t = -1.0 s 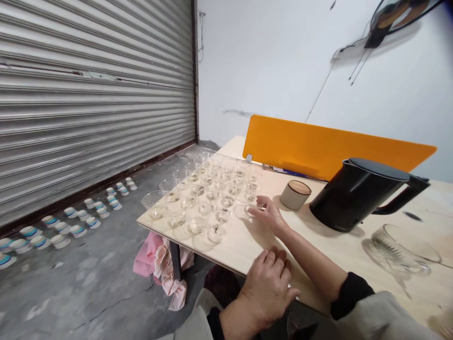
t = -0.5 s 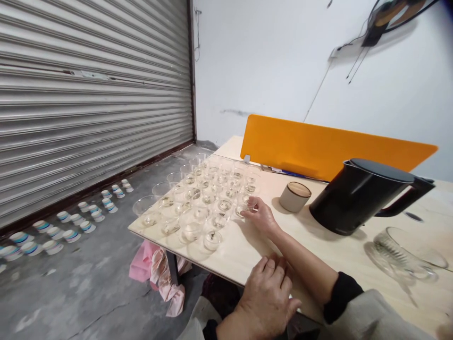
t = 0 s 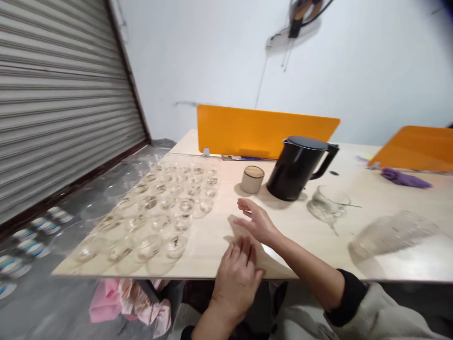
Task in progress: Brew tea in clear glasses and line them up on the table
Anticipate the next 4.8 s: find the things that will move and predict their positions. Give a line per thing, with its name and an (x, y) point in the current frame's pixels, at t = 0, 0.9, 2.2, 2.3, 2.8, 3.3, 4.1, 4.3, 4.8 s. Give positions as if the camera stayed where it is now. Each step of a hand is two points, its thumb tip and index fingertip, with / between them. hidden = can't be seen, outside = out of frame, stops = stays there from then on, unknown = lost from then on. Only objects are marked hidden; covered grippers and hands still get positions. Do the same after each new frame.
empty clear plastic cup: hidden (416, 234) (273, 216) (267, 215) (260, 216) (257, 211) stops
beige tea canister with wooden lid: (252, 179) (252, 179) (252, 179) (252, 179) (252, 179) (252, 179) (252, 178) (259, 172) (283, 237)
left hand: (262, 268)/(255, 245) (255, 269)/(266, 249) (258, 267)/(257, 247) (258, 267)/(257, 246) (259, 268)/(257, 245) (260, 268)/(257, 245) (265, 268)/(257, 244) (263, 269)/(257, 245) (275, 273)/(255, 227)
right hand: (235, 219)/(237, 203) (418, 248)/(394, 245) (279, 222)/(274, 222) (272, 222)/(268, 223) (267, 219)/(263, 226) (264, 214)/(259, 214) (245, 175)/(251, 167) (251, 170)/(257, 158) (280, 242)/(280, 207)

